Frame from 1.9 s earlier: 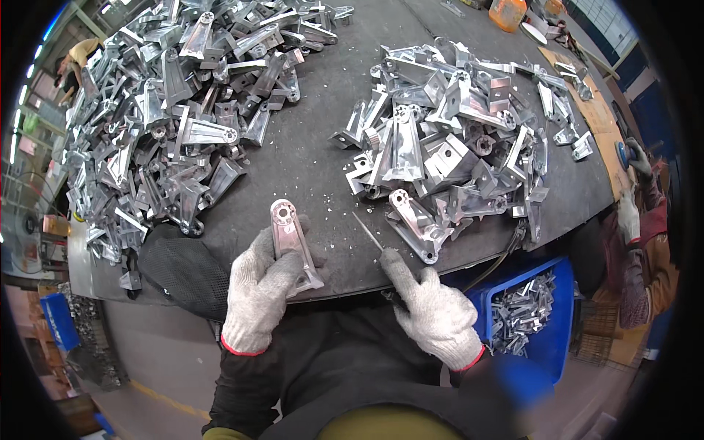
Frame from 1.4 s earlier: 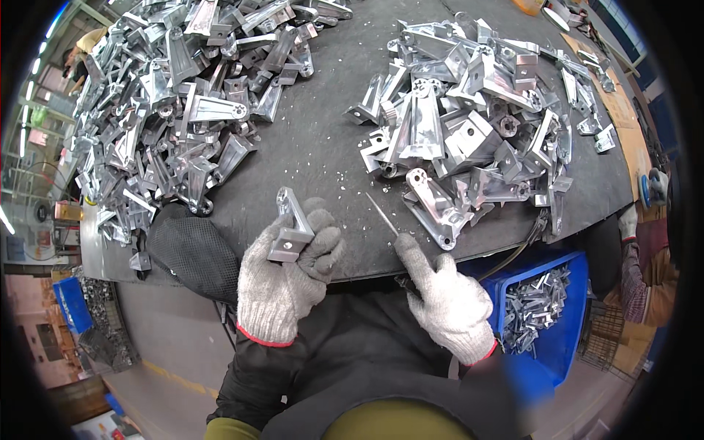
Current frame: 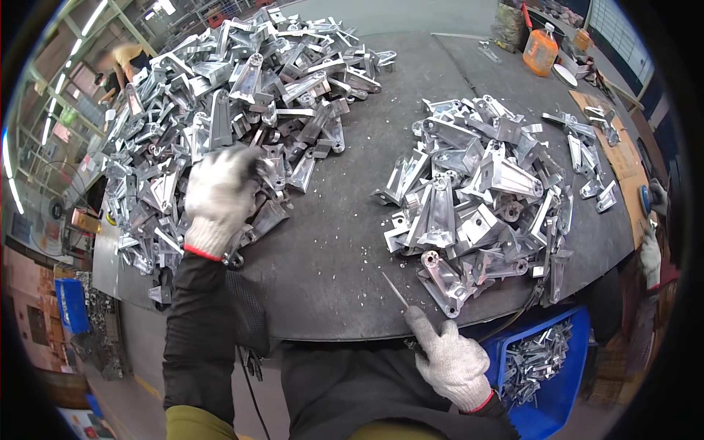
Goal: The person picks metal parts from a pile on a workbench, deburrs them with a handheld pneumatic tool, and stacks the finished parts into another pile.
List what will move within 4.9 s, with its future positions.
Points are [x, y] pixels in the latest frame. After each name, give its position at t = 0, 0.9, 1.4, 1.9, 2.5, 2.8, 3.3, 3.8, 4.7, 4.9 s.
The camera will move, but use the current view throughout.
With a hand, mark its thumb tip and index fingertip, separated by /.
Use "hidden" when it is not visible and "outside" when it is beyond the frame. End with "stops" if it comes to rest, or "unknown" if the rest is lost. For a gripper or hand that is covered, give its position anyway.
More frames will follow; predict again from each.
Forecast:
pneumatic deburring tool: [412, 315] [415, 310] [414, 310] [413, 310] [406, 358] [381, 377] [366, 384] [403, 373] [396, 368] [404, 371]
silver metal bracket: hidden [266, 252] [288, 309] [298, 330] [285, 306] [286, 314] [285, 306] [279, 320] [346, 341] [358, 344]
left hand: [246, 176]/[255, 149] [274, 274]/[250, 210] [269, 328]/[267, 250] [296, 356]/[298, 285] [304, 312]/[298, 278] [299, 327]/[292, 293] [307, 315]/[298, 293] [293, 321]/[275, 282] [346, 356]/[356, 320] [348, 347]/[359, 320]
right hand: [424, 354]/[409, 311] [418, 353]/[416, 309] [419, 352]/[413, 308] [423, 348]/[410, 307] [407, 403]/[403, 355] [396, 426]/[379, 379] outside/[372, 359] [408, 434]/[413, 353] [403, 396]/[388, 364] [414, 391]/[394, 367]

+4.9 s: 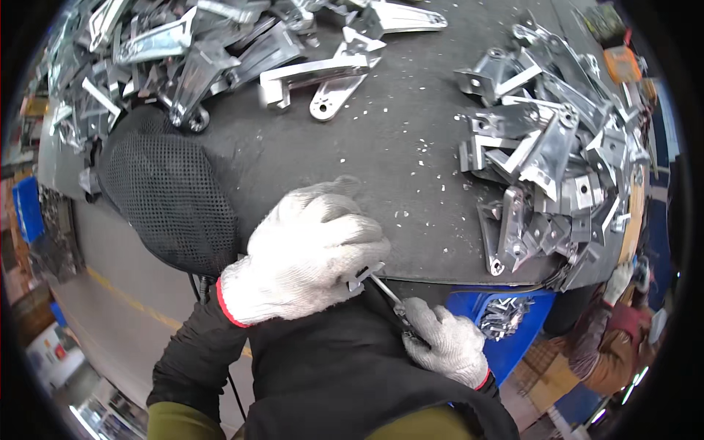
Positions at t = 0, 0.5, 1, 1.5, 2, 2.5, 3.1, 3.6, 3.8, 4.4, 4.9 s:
pneumatic deburring tool: [404, 311] [399, 310] [410, 306] [410, 320] [402, 308] [435, 313] [442, 258] [448, 260] [449, 260] [453, 258] [446, 317]
silver metal bracket: [363, 273] hidden hidden hidden hidden [325, 262] hidden hidden hidden hidden hidden
silver metal bracket: [311, 77] [311, 77] [311, 77] [311, 77] [311, 77] [311, 77] [311, 77] [311, 77] [326, 55] [379, 207] [423, 244]
left hand: [352, 279]/[384, 248] [346, 291]/[384, 253] [358, 283]/[383, 253] [361, 278]/[379, 252] [357, 281]/[377, 258] [325, 298]/[353, 245] [625, 188]/[660, 177] [495, 70]/[539, 40] [307, 68]/[334, 16] [383, 177]/[340, 50] [374, 255]/[442, 179]
right hand: [409, 337]/[394, 305] [395, 345]/[384, 312] [410, 334]/[398, 310] [399, 365]/[394, 295] [407, 350]/[407, 279] [422, 357]/[443, 294] [417, 309]/[444, 245] [426, 308]/[464, 244] [428, 309]/[455, 246] [431, 303]/[462, 247] [419, 376]/[462, 304]

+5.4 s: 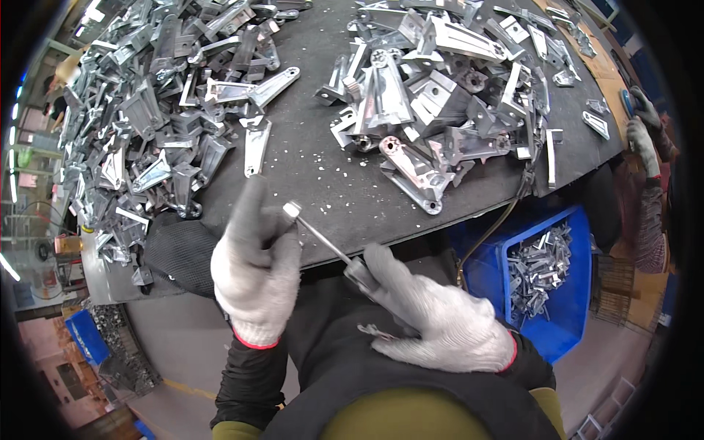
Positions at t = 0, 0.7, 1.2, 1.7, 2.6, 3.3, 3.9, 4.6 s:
pneumatic deburring tool: [360, 273] [395, 266] [389, 283] [388, 280] [394, 292] [381, 285] [390, 249] [398, 242]
silver metal bracket: [286, 213] [280, 239] [306, 230] [323, 256] hidden [336, 258] [304, 161] [453, 9]
left hand: [288, 236]/[260, 180] [268, 236]/[215, 198] [303, 234]/[265, 197] [331, 275]/[333, 234] [333, 271]/[335, 230] [330, 271]/[335, 234] [318, 178]/[314, 133] [284, 137]/[242, 116]
right hand: [380, 343]/[369, 244] [405, 328]/[397, 255] [408, 318]/[389, 271] [400, 318]/[383, 278] [392, 336]/[390, 278] [376, 325]/[392, 263] [407, 290]/[383, 241] [407, 291]/[394, 239]

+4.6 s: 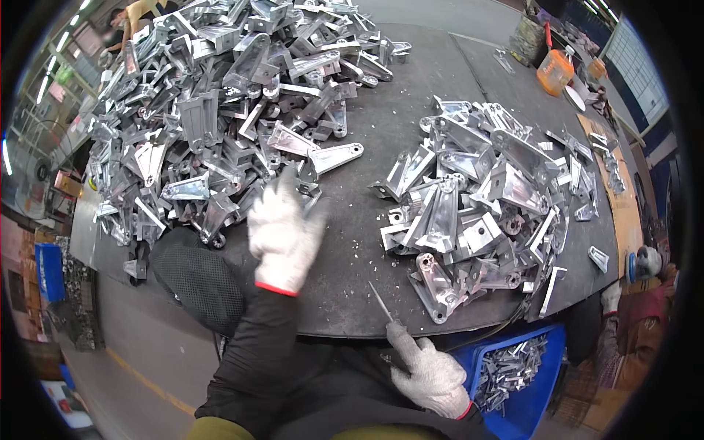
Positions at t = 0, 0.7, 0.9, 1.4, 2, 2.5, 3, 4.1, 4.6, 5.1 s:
pneumatic deburring tool: [396, 330] [401, 329] [397, 328] [394, 331] [392, 333] [394, 341] [376, 359] [406, 329] [393, 327] [395, 325]
silver metal bracket: [307, 200] [283, 294] [278, 320] [256, 313] [321, 334] [327, 328] [325, 323] hidden [521, 159] [521, 159]
silver metal bracket: [334, 157] [334, 157] [334, 157] [334, 157] [334, 157] [334, 157] [334, 157] [334, 157] [336, 158] [316, 266]
left hand: [326, 206]/[294, 169] [304, 350]/[251, 228] [282, 349]/[240, 240] [199, 335]/[208, 225] [345, 384]/[301, 262] [336, 353]/[361, 284] [324, 343]/[346, 295] [563, 156]/[562, 110] [325, 175]/[327, 143] [327, 273]/[309, 215]
right hand: [391, 372]/[393, 327] [390, 366]/[396, 325] [392, 365]/[389, 325] [388, 367]/[386, 328] [387, 368]/[385, 331] [392, 376]/[388, 338] [389, 392]/[375, 357] [387, 374]/[414, 313] [388, 367]/[398, 318] [387, 365]/[397, 314]

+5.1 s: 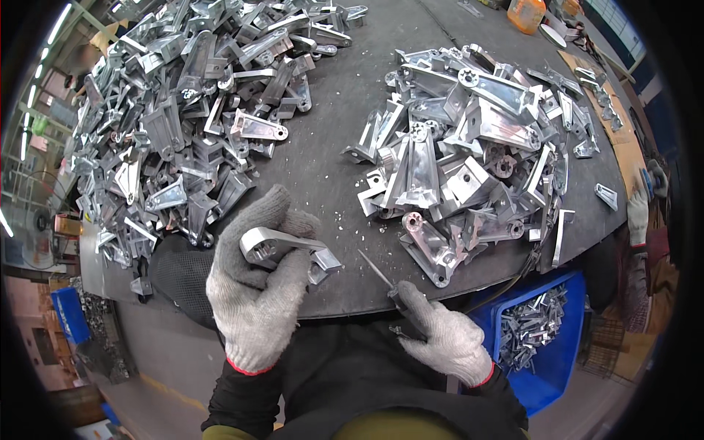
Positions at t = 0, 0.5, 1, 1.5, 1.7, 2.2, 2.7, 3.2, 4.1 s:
pneumatic deburring tool: [399, 295] [401, 296] [402, 294] [408, 300] [404, 299] [400, 299] [397, 297] [401, 307] [413, 341]
silver metal bracket: [288, 246] [293, 266] [325, 243] hidden hidden hidden hidden hidden hidden
silver metal bracket: [259, 128] [259, 128] [259, 128] [259, 128] [259, 128] [259, 128] [283, 207] [320, 280] [355, 321]
left hand: [302, 251]/[273, 195] [294, 256]/[281, 217] [311, 228]/[323, 204] [507, 51]/[487, 20] [329, 95]/[337, 69] [241, 148]/[239, 122] [261, 225]/[253, 178] [343, 320]/[332, 287] [349, 339]/[363, 294]
right hand: [398, 339]/[399, 283] [396, 337]/[400, 285] [404, 332]/[405, 278] [400, 341]/[416, 283] [403, 339]/[414, 280] [399, 339]/[407, 284] [401, 337]/[405, 283] [410, 345]/[402, 303] [417, 373]/[408, 337]

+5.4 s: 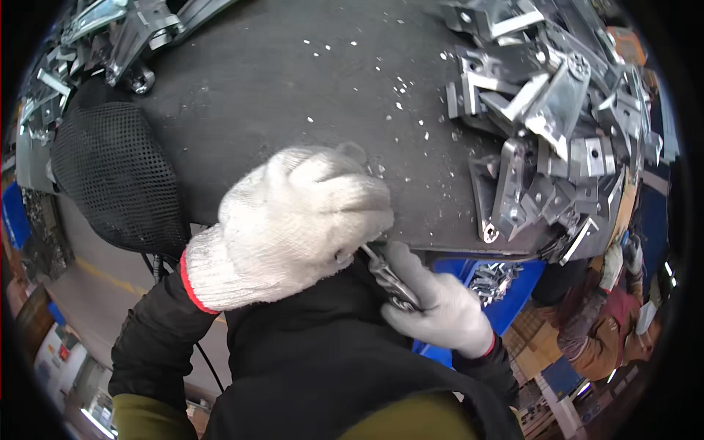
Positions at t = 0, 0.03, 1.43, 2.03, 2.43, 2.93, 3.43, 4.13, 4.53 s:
pneumatic deburring tool: [381, 269] [385, 271] [373, 280] [444, 275] [420, 234] [421, 225] [422, 218] [408, 276] [405, 289]
silver metal bracket: [348, 254] [350, 256] hidden [300, 224] [458, 302] hidden hidden hidden hidden
silver metal bracket: outside outside outside outside outside outside [330, 2] [379, 231] [383, 243]
left hand: [339, 247]/[377, 216] [341, 244]/[379, 218] [340, 243]/[380, 216] [303, 290]/[346, 195] [454, 347]/[510, 229] [650, 157]/[653, 132] [318, 34]/[310, 21] [346, 260]/[406, 210] [358, 255]/[403, 216]
right hand: [400, 305]/[377, 254] [399, 311]/[379, 252] [362, 329]/[369, 257] [412, 338]/[435, 274] [398, 288]/[419, 223] [394, 277]/[431, 209] [396, 278]/[420, 213] [396, 320]/[403, 270] [394, 326]/[395, 281]

